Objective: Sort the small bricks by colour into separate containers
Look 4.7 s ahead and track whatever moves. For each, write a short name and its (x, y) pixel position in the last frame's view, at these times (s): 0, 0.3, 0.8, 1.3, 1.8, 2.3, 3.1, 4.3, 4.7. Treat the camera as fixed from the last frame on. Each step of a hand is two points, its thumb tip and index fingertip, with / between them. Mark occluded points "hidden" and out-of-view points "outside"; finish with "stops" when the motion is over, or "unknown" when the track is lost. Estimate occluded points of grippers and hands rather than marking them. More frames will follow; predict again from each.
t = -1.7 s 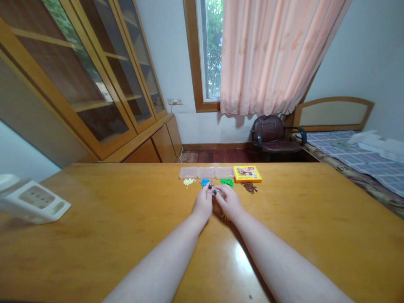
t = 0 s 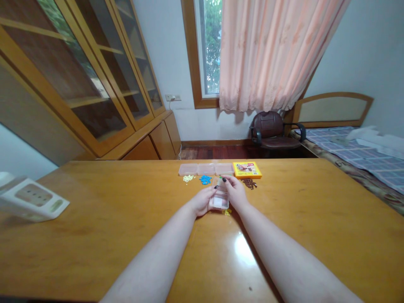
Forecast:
small clear plastic box: (220, 199) (213, 188) (215, 189) (218, 189) stops
bright yellow small bricks: (227, 213) (227, 213) (225, 210) (224, 207) (227, 209) (225, 209) (226, 210) (223, 199) (221, 197)
left hand: (219, 188)/(223, 188) (213, 182)/(213, 176) (215, 182)/(215, 177) (215, 181)/(218, 177) (214, 180)/(219, 178) (218, 185)/(222, 181) (217, 184)/(221, 181) (216, 182)/(222, 181) (214, 180)/(220, 178)
right hand: (225, 179)/(222, 177) (232, 184)/(230, 184) (232, 210)/(228, 209) (230, 202)/(227, 203) (232, 200)/(231, 199) (229, 198)/(225, 197) (226, 207)/(225, 208) (228, 207)/(227, 209) (228, 205)/(226, 206)

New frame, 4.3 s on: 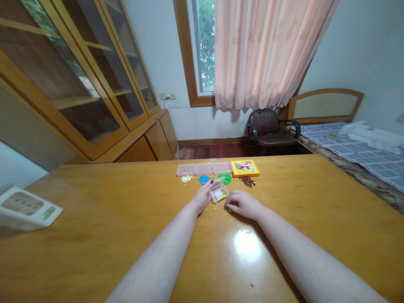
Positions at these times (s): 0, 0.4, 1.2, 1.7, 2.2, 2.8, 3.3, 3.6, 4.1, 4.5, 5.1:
small clear plastic box: (218, 193) (217, 191) (205, 181) (213, 186) (213, 187) (215, 191) (213, 189) (214, 190) stops
bright yellow small bricks: (222, 199) (220, 198) (208, 186) (214, 192) (215, 192) (217, 195) (216, 193) (217, 194) stops
left hand: (215, 182)/(220, 181) (212, 180)/(218, 178) (195, 173)/(204, 170) (205, 177)/(213, 176) (205, 177)/(213, 176) (211, 181)/(215, 178) (208, 178)/(215, 177) (209, 178)/(215, 177) (209, 179)/(215, 177) (210, 180)/(216, 179) (211, 181)/(215, 180)
right hand: (228, 206)/(227, 209) (227, 204)/(225, 205) (196, 253)/(190, 219) (218, 220)/(215, 208) (227, 204)/(223, 203) (228, 188)/(225, 189) (230, 198)/(228, 198) (230, 196)/(228, 198) (231, 196)/(232, 196) (230, 194)/(230, 196) (237, 186)/(237, 188)

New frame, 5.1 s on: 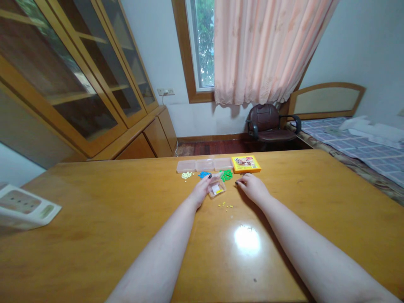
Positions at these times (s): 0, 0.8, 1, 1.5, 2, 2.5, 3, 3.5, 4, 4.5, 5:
small clear plastic box: (217, 188) (217, 188) (217, 189) (216, 189) (217, 188) (218, 189) (215, 184) (205, 178) (210, 181) (215, 186) (217, 188)
bright yellow small bricks: (219, 192) (219, 193) (219, 193) (218, 193) (220, 193) (220, 193) (217, 189) (207, 182) (212, 187) (217, 191) (220, 193)
left hand: (212, 177)/(216, 176) (214, 179)/(219, 176) (214, 179)/(219, 176) (214, 179)/(219, 176) (214, 178)/(218, 177) (213, 179)/(217, 177) (207, 173)/(214, 173) (194, 168)/(204, 167) (202, 171)/(210, 171) (209, 175)/(215, 174) (212, 176)/(218, 176)
right hand: (238, 182)/(238, 184) (224, 195)/(222, 195) (220, 206)/(220, 205) (220, 200)/(222, 202) (227, 203)/(225, 202) (225, 203)/(225, 205) (216, 210)/(213, 207) (195, 234)/(190, 212) (216, 221)/(210, 206) (235, 200)/(233, 200) (230, 206)/(228, 207)

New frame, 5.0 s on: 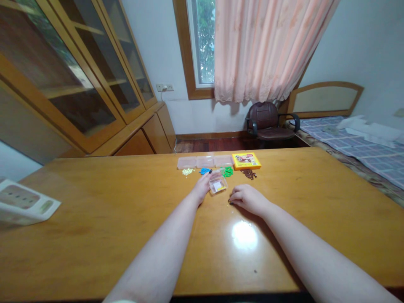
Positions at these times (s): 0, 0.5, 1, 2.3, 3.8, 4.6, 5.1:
right hand: (231, 202)/(229, 203) (230, 197)/(230, 198) (233, 202)/(230, 201) (229, 189)/(228, 189) (230, 205)/(229, 206) (248, 185)/(246, 185) (244, 188)/(243, 191)

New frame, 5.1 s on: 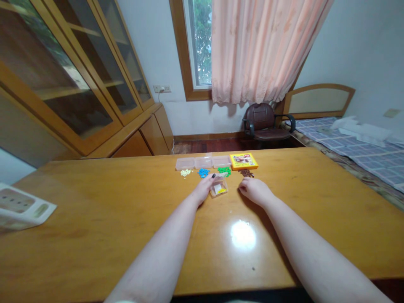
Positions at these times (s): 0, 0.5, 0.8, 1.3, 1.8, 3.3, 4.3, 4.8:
small clear plastic box: (219, 188) (219, 188) (218, 188) (220, 187) (223, 187) (160, 175) (162, 167) (162, 167)
larger clear plastic box: (185, 163) (185, 163) (185, 163) (185, 163) (185, 163) (185, 163) (187, 163) (189, 176)
pale yellow small bricks: (186, 173) (186, 173) (186, 173) (186, 173) (186, 173) (186, 173) (186, 173) (190, 185)
left hand: (216, 177)/(220, 176) (216, 176)/(220, 176) (217, 177)/(221, 176) (221, 184)/(224, 177) (223, 192)/(227, 180) (163, 186)/(159, 173) (188, 172)/(189, 163) (189, 186)/(191, 174)
right hand: (242, 187)/(241, 191) (242, 188)/(242, 192) (239, 189)/(239, 192) (238, 181)/(233, 177) (231, 190)/(224, 186) (232, 186)/(229, 186) stops

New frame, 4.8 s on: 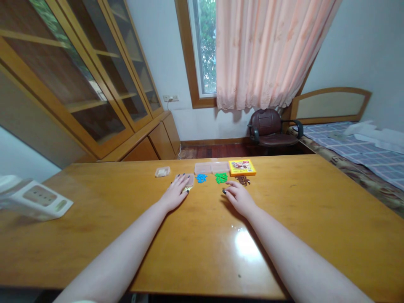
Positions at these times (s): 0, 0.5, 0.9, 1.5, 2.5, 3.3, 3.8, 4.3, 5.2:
larger clear plastic box: (186, 180) (202, 200) (220, 202) (223, 190) (216, 188) (215, 188) (215, 188) (222, 190) (220, 193)
pale yellow small bricks: (187, 189) (202, 200) (217, 212) (213, 215) stops
left hand: (187, 190)/(189, 179) (208, 215)/(208, 197) (220, 212)/(222, 196) (199, 195)/(201, 186) (216, 193)/(217, 180) (220, 192)/(216, 183) (221, 191)/(216, 182) (217, 190)/(215, 177) (212, 185)/(219, 184)
right hand: (226, 192)/(223, 194) (225, 193)/(222, 193) (224, 204)/(218, 192) (226, 198)/(224, 183) (223, 198)/(219, 184) (225, 195)/(218, 185) (226, 193)/(220, 185) (236, 181)/(230, 181) (238, 178)/(236, 187)

